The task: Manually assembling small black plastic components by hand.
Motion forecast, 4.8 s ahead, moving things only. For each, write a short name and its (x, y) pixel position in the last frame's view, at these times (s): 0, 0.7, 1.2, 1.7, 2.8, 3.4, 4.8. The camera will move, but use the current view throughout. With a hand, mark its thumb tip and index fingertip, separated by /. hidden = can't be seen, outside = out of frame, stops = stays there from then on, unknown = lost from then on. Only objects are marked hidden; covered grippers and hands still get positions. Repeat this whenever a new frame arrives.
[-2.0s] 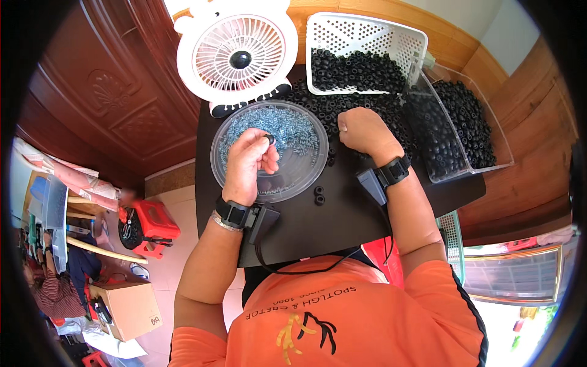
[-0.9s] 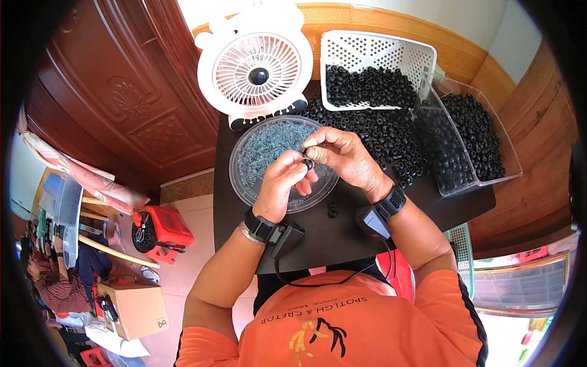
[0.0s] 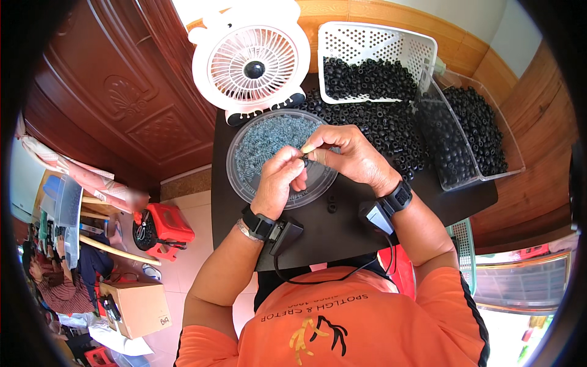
black plastic ring: hidden hidden hidden hidden (361, 126) (316, 140) (265, 140)
left hand: (299, 160)/(304, 163) (290, 154)/(298, 156) (289, 152)/(301, 156) (288, 154)/(308, 162) (276, 147)/(290, 154) (293, 152)/(304, 154) (262, 141)/(272, 143)
right hand: (312, 154)/(307, 151) (299, 166)/(297, 146) (299, 169)/(294, 147) (302, 165)/(300, 149) (364, 129)/(362, 122) (319, 148)/(322, 134) (314, 152)/(311, 146)

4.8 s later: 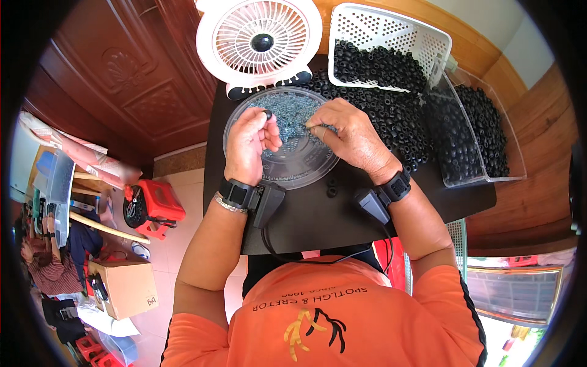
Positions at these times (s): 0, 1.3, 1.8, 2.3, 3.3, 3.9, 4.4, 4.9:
black plastic ring: (268, 115) (272, 115) (303, 132) (300, 133) (289, 127) (291, 128) (306, 137) (292, 127)
left hand: (264, 115)/(274, 118) (265, 114)/(275, 120) (294, 129)/(306, 133) (292, 129)/(304, 135) (281, 124)/(292, 130) (285, 126)/(293, 132) (300, 134)/(308, 140) (283, 126)/(295, 130)
right hand: (318, 132)/(316, 125) (312, 144)/(311, 141) (313, 118)/(309, 122) (318, 111)/(321, 115) (368, 105)/(367, 104) (364, 112)/(366, 108) (336, 114)/(335, 111) (309, 133)/(301, 125)

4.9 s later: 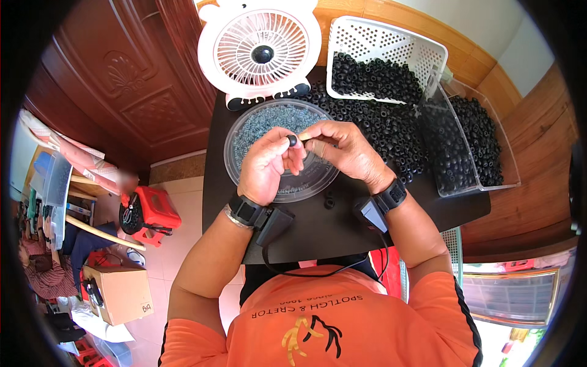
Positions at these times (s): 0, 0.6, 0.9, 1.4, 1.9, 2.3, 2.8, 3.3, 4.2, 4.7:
black plastic ring: (292, 140) (306, 149) (306, 149) (308, 151) (309, 155) (304, 145) (300, 150) (305, 146) (298, 151) (303, 147)
left hand: (283, 139)/(295, 143) (299, 146)/(308, 151) (301, 146)/(308, 151) (305, 151)/(310, 153) (305, 154)/(308, 159) (299, 147)/(307, 151) (292, 142)/(303, 149) (292, 143)/(313, 153) (288, 144)/(303, 151) (290, 143)/(308, 156)
right hand: (308, 146)/(300, 138) (316, 138)/(310, 131) (317, 139)/(312, 133) (321, 140)/(317, 135) (317, 149)/(313, 144) (310, 153)/(308, 140) (298, 164)/(299, 139) (304, 158)/(308, 137) (298, 160)/(301, 141) (303, 158)/(306, 138)

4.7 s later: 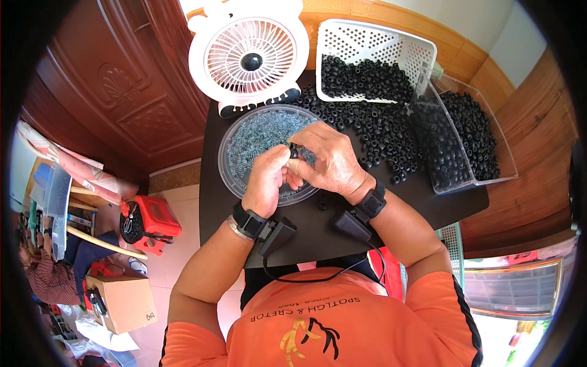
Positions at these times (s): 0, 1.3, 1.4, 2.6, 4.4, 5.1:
right hand: (293, 162)/(295, 142) (290, 164)/(295, 145) (290, 164)/(295, 145) (287, 163)/(294, 145) (293, 150)/(288, 143) (292, 148)/(293, 151)

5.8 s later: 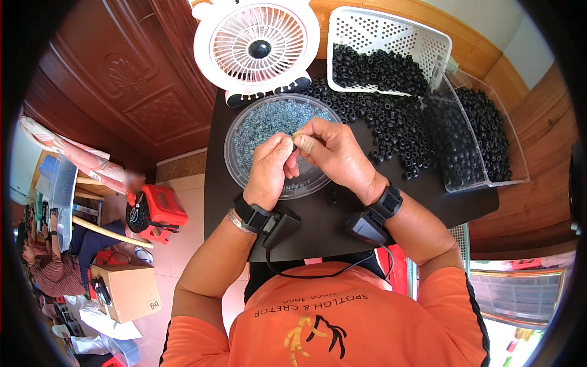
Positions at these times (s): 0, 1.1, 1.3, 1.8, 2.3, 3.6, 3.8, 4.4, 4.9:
black plastic ring: hidden hidden hidden hidden hidden (355, 125) (315, 123) (295, 137) (291, 136)
left hand: (288, 138)/(298, 150) (286, 143)/(307, 145) (287, 144)/(307, 149) (286, 137)/(305, 140) (284, 137)/(299, 148) (276, 123)/(288, 133) (285, 127)/(295, 132) (288, 134)/(298, 136) (280, 132)/(291, 135)
right hand: (301, 139)/(303, 146) (301, 157)/(306, 142) (302, 158)/(306, 145) (300, 151)/(302, 133) (304, 145)/(310, 128) (358, 133)/(356, 123) (321, 133)/(320, 117) (295, 146)/(295, 131) (296, 143)/(300, 130)

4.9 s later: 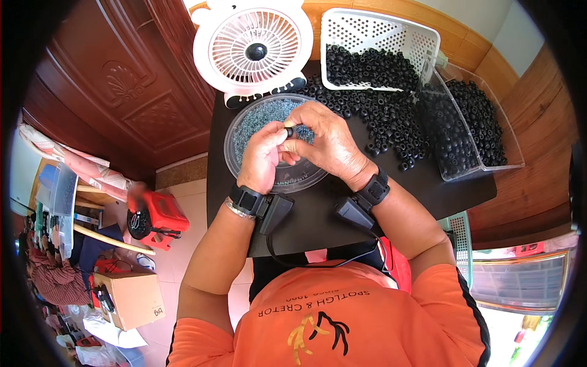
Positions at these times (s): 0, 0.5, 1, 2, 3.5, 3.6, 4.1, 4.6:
black plastic ring: (290, 132) (265, 121) (285, 130) (292, 138) (294, 137) stops
left hand: (279, 128)/(290, 132) (259, 120)/(267, 124) (282, 129)/(289, 134) (286, 134)/(295, 141) (288, 135)/(299, 139) stops
right hand: (294, 139)/(298, 126) (301, 160)/(303, 156) (302, 125)/(303, 126) (309, 120)/(318, 120) (308, 120)/(301, 118) (313, 116)/(308, 113) (309, 124)/(302, 123) (308, 128)/(304, 126)

